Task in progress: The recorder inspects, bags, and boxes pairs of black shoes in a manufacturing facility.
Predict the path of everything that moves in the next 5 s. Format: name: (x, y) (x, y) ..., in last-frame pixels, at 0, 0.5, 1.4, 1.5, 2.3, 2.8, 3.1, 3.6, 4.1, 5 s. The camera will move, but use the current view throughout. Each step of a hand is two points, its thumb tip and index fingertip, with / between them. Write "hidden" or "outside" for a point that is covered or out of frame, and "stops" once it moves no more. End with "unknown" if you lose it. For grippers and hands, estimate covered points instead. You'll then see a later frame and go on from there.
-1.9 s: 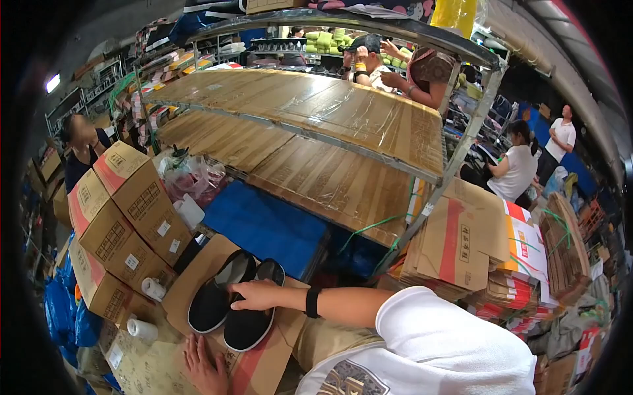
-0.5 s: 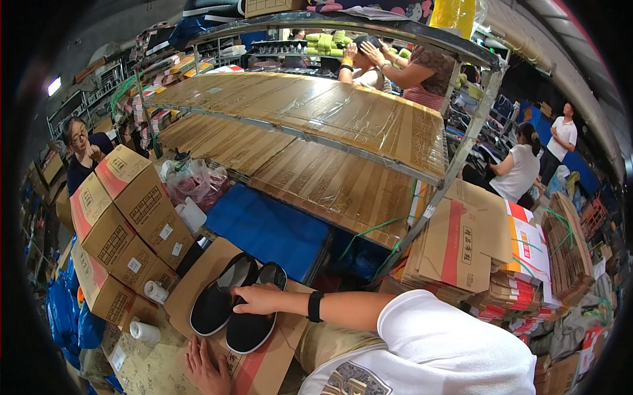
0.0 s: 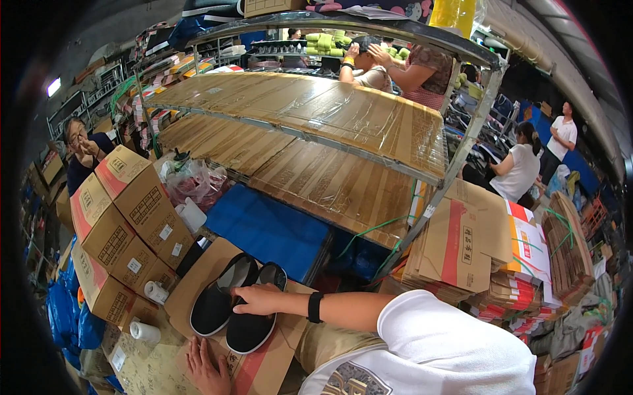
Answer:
black slip-on shoe with white sole: (220, 295) (220, 295) (220, 295) (220, 296) (227, 323) (230, 326) (230, 326) (219, 327) (211, 320) (215, 329)
black slip-on shoe with white sole: (256, 310) (256, 310) (256, 310) (256, 310) (227, 284) (235, 293) (235, 293) (229, 294) (225, 289) (227, 299)
right hand: (237, 310)/(236, 295) (237, 310)/(235, 295) (236, 310)/(235, 295) (236, 310)/(235, 295) (216, 316)/(218, 298) (283, 304)/(273, 293) (279, 299)/(274, 293) (260, 301)/(252, 303) (253, 295)/(246, 296) (263, 303)/(254, 304)

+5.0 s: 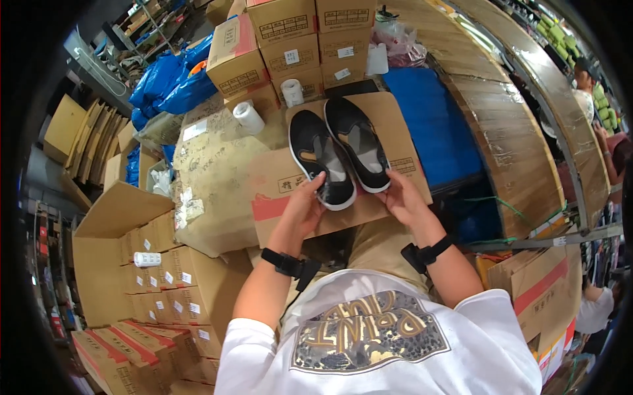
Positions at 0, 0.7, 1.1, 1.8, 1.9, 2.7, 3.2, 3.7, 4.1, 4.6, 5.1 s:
black slip-on shoe with white sole: (320, 160) (296, 152) hidden hidden hidden hidden hidden (425, 204) (429, 196) hidden hidden
black slip-on shoe with white sole: (357, 144) (328, 147) (317, 153) (446, 165) (491, 179) (451, 209) (450, 194) (442, 181) (446, 181) hidden hidden
blue plastic mailer bag: (432, 126) (432, 126) (432, 126) (432, 126) (432, 126) (437, 115) (446, 121) (427, 121) (428, 122) (453, 139) (381, 168)
left hand: (323, 173)/(330, 173) (325, 178)/(332, 178) (325, 167)/(328, 166) (410, 161)/(406, 148) (426, 174)/(427, 164) (455, 151)/(455, 146) (459, 152)/(459, 147) (415, 175)/(402, 174) (414, 175)/(406, 176) (420, 201)/(413, 204) (363, 247)/(361, 253)
right hand: (385, 173)/(376, 168) (344, 192)/(336, 166) (351, 208)/(359, 172) (458, 230)/(461, 196) (482, 229)/(486, 205) (458, 244)/(457, 228) (458, 227)/(448, 218) (450, 204)/(441, 201) (456, 198)/(446, 195) (462, 170)/(454, 164) (401, 189)/(401, 176)

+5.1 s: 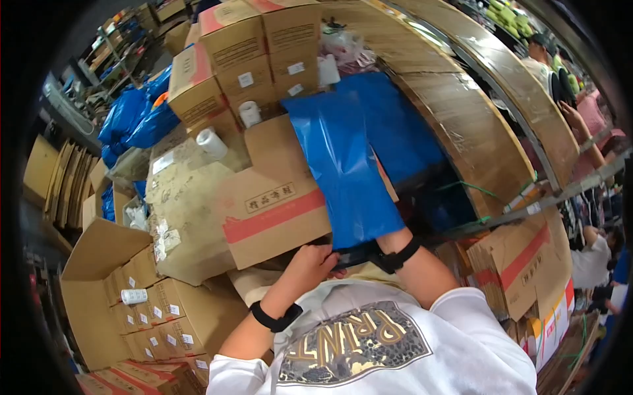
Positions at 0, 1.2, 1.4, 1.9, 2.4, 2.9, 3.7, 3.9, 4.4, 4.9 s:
blue plastic mailer bag: (344, 173) (337, 176) (335, 175) (331, 156) (218, 105) (128, 144) (156, 134) stops
flat cardboard shoebox blank with red stripe: (297, 190) (297, 190) (297, 190) (297, 190) (297, 190) (297, 190) (298, 181) (307, 176) (311, 172) (311, 172)
left hand: (338, 251)/(337, 257) (307, 255)/(310, 248) (296, 233)/(306, 217) (303, 183)/(298, 182) (239, 230)/(246, 226) (213, 280)/(218, 275) (233, 234)/(231, 221) (260, 227)/(252, 202) (266, 231)/(251, 203) (269, 233)/(252, 202)
right hand: (365, 189)/(364, 177) (433, 281)/(429, 278) (416, 216)/(408, 207) (361, 165)/(364, 168) (253, 128)/(263, 89) (150, 131)/(145, 125) (329, 173)/(322, 162) (346, 191)/(330, 162) (345, 204)/(325, 163) (347, 204)/(326, 163)

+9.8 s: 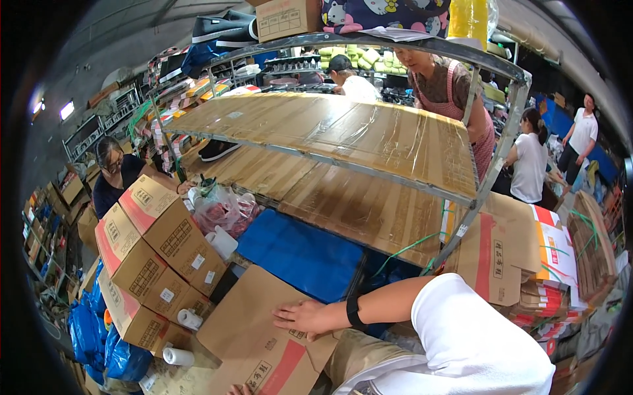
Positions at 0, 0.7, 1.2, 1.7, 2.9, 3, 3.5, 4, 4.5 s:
flat cardboard shoebox blank with red stripe: (270, 340) (270, 340) (270, 340) (270, 340) (270, 340) (270, 340) (267, 344) (265, 348) (262, 352)
right hand: (314, 338)/(276, 321) (314, 340)/(276, 321) (313, 339)/(276, 321) (314, 338)/(276, 322) (315, 338)/(276, 321) (314, 338)/(276, 321) (307, 334)/(281, 322) (196, 247)/(180, 230) (201, 321)/(195, 311)

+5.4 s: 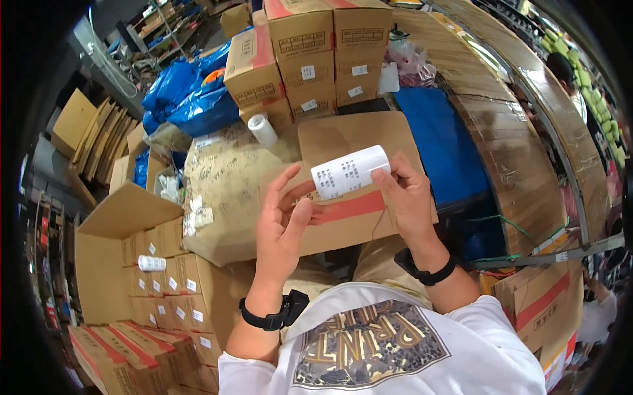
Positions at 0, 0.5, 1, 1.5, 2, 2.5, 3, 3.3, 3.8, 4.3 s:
white label roll: (350, 173) (327, 207) (321, 211) (320, 208) (314, 208) (306, 202) (293, 206) (282, 211) (277, 196) (315, 104)
small white label sticker: hidden hidden hidden hidden hidden (300, 220) (314, 34) (313, 36) (307, 37) (307, 37)
left hand: (304, 197)/(293, 166) (311, 217)/(309, 198) (308, 220)/(306, 204) (311, 223)/(310, 207) (308, 224)/(306, 209) (294, 211)/(294, 197) (272, 221)/(272, 210) (267, 223)/(267, 212) (260, 215)/(259, 201) (264, 216)/(255, 201)
right hand: (370, 173)/(367, 171) (351, 206)/(348, 197) (339, 206)/(336, 192) (336, 206)/(337, 196) (332, 207)/(333, 198) (340, 216)/(339, 209) (313, 42)/(323, 44) (322, 44)/(325, 46) (296, 192)/(297, 182) (317, 107)/(316, 99)

